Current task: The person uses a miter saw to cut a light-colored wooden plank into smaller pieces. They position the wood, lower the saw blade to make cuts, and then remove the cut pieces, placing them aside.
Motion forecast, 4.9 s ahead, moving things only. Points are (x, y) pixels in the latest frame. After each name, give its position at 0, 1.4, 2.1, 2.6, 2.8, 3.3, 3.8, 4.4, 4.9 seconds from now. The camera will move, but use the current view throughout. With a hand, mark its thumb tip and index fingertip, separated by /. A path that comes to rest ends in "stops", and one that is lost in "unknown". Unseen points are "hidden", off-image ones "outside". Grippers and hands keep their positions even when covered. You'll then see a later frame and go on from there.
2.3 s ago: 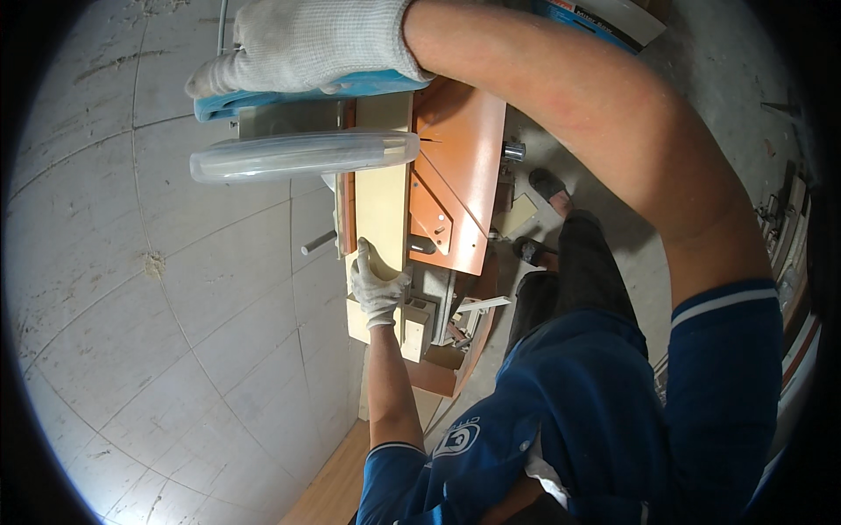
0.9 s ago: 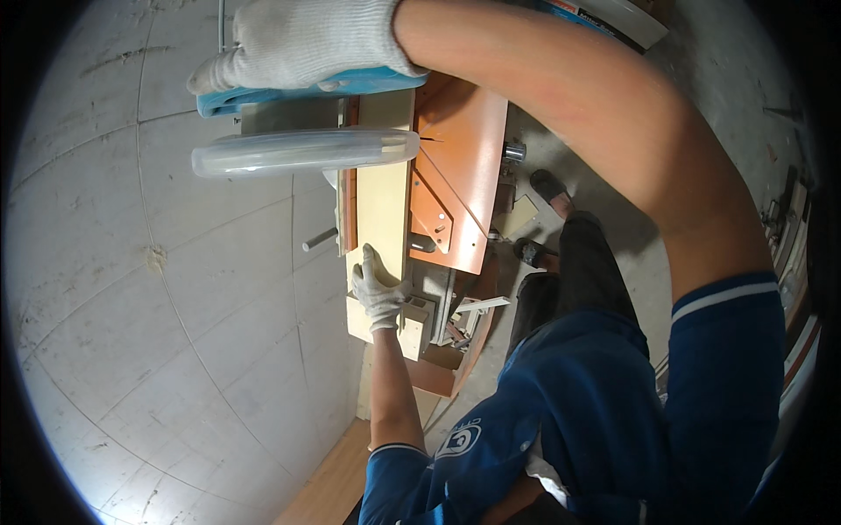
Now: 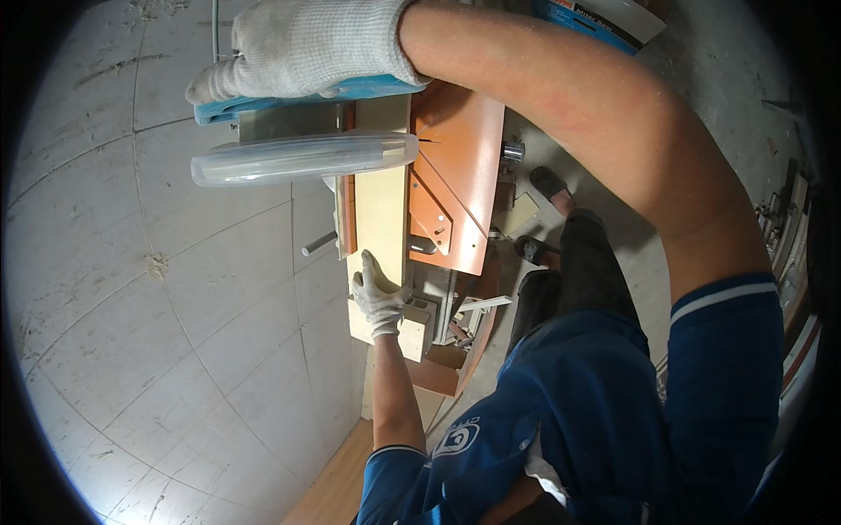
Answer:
teal miter saw head with clear guard: (309, 118) (311, 118) (339, 106) (314, 118) (315, 116) (301, 117) (306, 116) stops
left hand: (405, 287)/(363, 252) (404, 284)/(365, 248) (407, 290)/(361, 257) (410, 278)/(364, 248) (409, 273)/(364, 242) (410, 269)/(362, 236) (407, 285)/(364, 249) stops
right hand: (196, 104)/(248, 78) (197, 103)/(253, 76) (341, 95)/(376, 80) (209, 98)/(270, 78) (212, 99)/(267, 79) (178, 111)/(231, 85) (192, 97)/(234, 78) (186, 112)/(231, 86) (206, 92)/(272, 75)

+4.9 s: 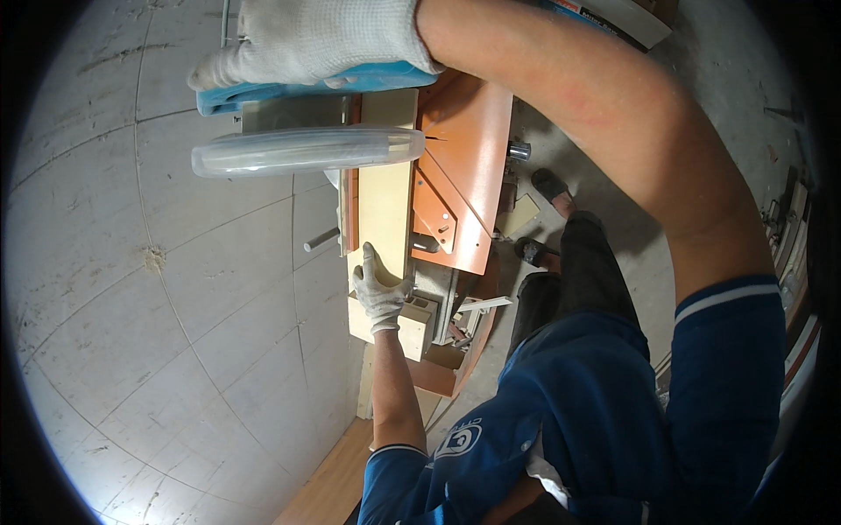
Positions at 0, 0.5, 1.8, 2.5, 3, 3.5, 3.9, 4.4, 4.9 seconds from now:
teal miter saw head with clear guard: (313, 108) (329, 101) (302, 106) (222, 120) stops
long light wooden plank: (384, 197) (380, 198) (387, 192) (394, 192) (409, 193) stops
small stack of cut wood squares: hidden hidden hidden hidden (384, 103) (386, 77) (384, 86) (398, 53) (399, 28)
small narrow wood strip: hidden hidden hidden hidden hidden hidden hidden outside (486, 36)
left hand: (409, 281)/(364, 244) (405, 284)/(361, 249) (409, 267)/(368, 235) (412, 292)/(363, 267) (452, 130)/(469, 118) (409, 79)/(422, 83) (391, 92)/(399, 83) (399, 53)/(398, 51) (413, 36)/(411, 39)
right hand: (211, 74)/(280, 61) (309, 85)/(353, 80) (178, 102)/(229, 75) (203, 63)/(279, 35) (438, 4)/(449, 26) (399, 12)/(405, 15) (397, 6)/(402, 11) outside outside

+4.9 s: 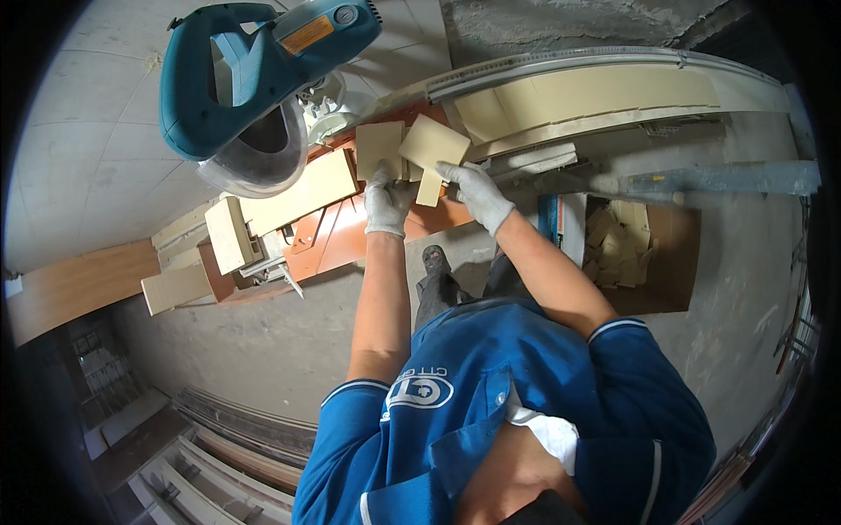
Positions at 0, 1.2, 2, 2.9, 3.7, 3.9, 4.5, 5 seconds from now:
small stack of cut wood squares: (380, 150) (420, 160) hidden hidden hidden hidden hidden hidden
cut wood square: (435, 144) (528, 193) hidden hidden hidden hidden hidden hidden
small narrow wood strip: (430, 188) (534, 234) (518, 184) (400, 147) (419, 142) stops
stack of light wood offcuts: (482, 115) (482, 115) (482, 115) (482, 115) (482, 115) (482, 115) (508, 120) (539, 110)
left hand: (379, 161)/(384, 153) (414, 174)/(413, 163) (483, 238)/(469, 207) (376, 249)/(369, 235) (508, 107)/(476, 95) (525, 95)/(496, 81) (554, 81)/(537, 79) (583, 76)/(550, 78)
right hand: (440, 164)/(437, 162) (541, 210)/(532, 205) (500, 202)/(509, 180) (398, 155)/(390, 151) (633, 128)/(634, 126) (670, 116)/(670, 116) (712, 82)/(715, 74) (719, 76)/(716, 78)

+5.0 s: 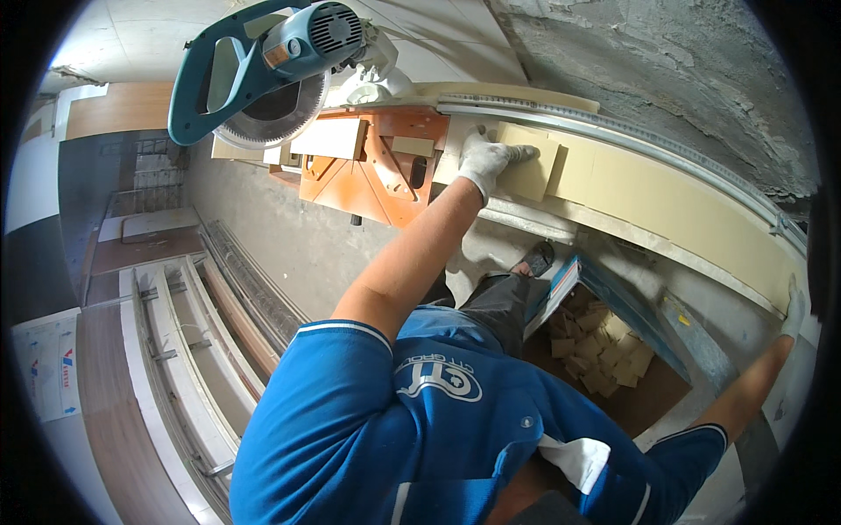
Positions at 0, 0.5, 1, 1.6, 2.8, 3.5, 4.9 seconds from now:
stack of light wood offcuts: (524, 163) (537, 157) (563, 150) (558, 154) (628, 357) hidden hidden
stack of light wood offcuts: (778, 282) (774, 255) (774, 258) (767, 252) (661, 393) hidden hidden
cut wood square: hidden hidden hidden (687, 194) (687, 194) (667, 202) hidden
left hand: (530, 148)/(502, 135) (568, 137)/(566, 135) (577, 135)/(550, 119) (584, 141)/(584, 135) (655, 328)/(659, 287) (661, 185)/(653, 182) (259, 140)/(261, 138)
right hand: (793, 269)/(790, 269) (787, 259)/(787, 253) (780, 258)/(780, 251) (777, 248)/(773, 246) (700, 383)/(717, 372) (739, 237)/(738, 235) (303, 167)/(314, 161)

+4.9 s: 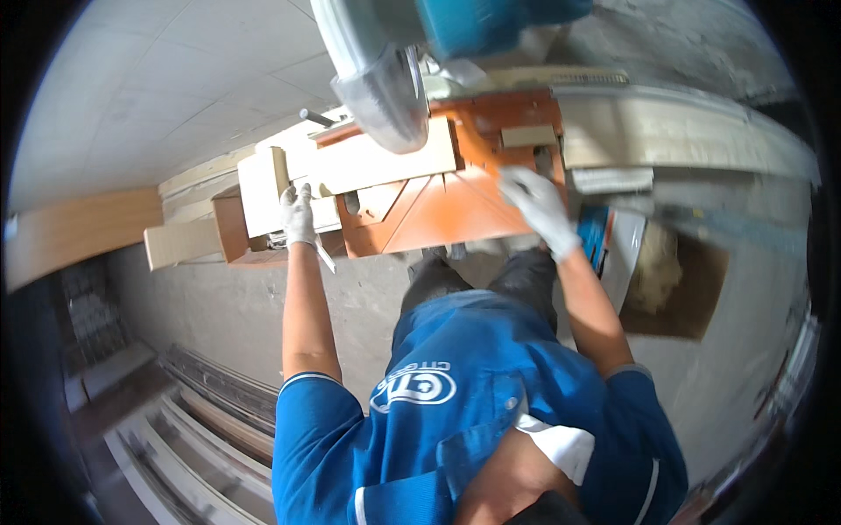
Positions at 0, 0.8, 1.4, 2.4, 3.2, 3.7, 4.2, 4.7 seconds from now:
long light wooden plank: (378, 156) (396, 142) (401, 141) (403, 135) stops
left hand: (310, 184)/(302, 185) (335, 159)/(329, 161) (344, 160)/(319, 155) (343, 154)/(332, 150) (390, 166)/(400, 145) (333, 157)/(324, 156) (345, 153)/(335, 153) (336, 153)/(323, 139)
right hand: (506, 184)/(504, 174) (468, 144)/(476, 138) (473, 141)/(479, 138) (484, 139)/(485, 136) (478, 141)/(479, 138) (481, 137)/(480, 135) stops

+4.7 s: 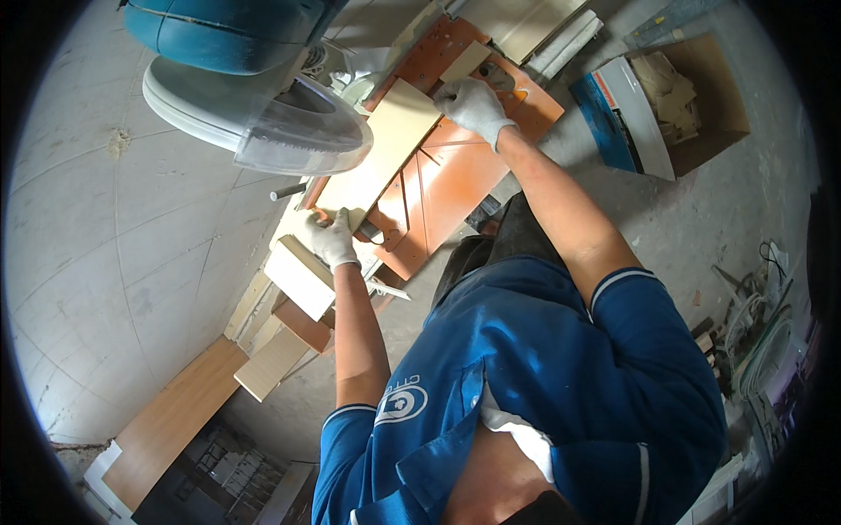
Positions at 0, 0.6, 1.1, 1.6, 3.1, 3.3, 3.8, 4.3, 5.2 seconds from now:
teal miter saw head with clear guard: (243, 72) (243, 72) (243, 72) (244, 121) (297, 118) (311, 106) (320, 118) (320, 100) (320, 100)
long light wooden plank: (377, 156) (356, 190) (355, 204) (343, 218) (370, 181) (365, 189) (378, 174) (374, 174) (392, 151)
short wood end offcut: hidden hidden hidden hidden (426, 182) (426, 182) (426, 182) (426, 182) (699, 93)
left hand: (337, 212)/(317, 210) (375, 220)/(362, 205) (365, 239)/(357, 222) (353, 247)/(347, 235) (346, 227)/(341, 229) (351, 225)/(344, 226) (360, 210)/(352, 209) (356, 210)/(349, 210) (370, 191)/(367, 199)
right hand: (440, 103)/(441, 101) (428, 51)/(436, 35) (84, 62)/(138, 23) (84, 203)/(133, 185) (462, 226)/(438, 201) (490, 225)/(461, 204) (434, 171)/(409, 145) (485, 84)/(479, 76) (609, 99)/(600, 97)

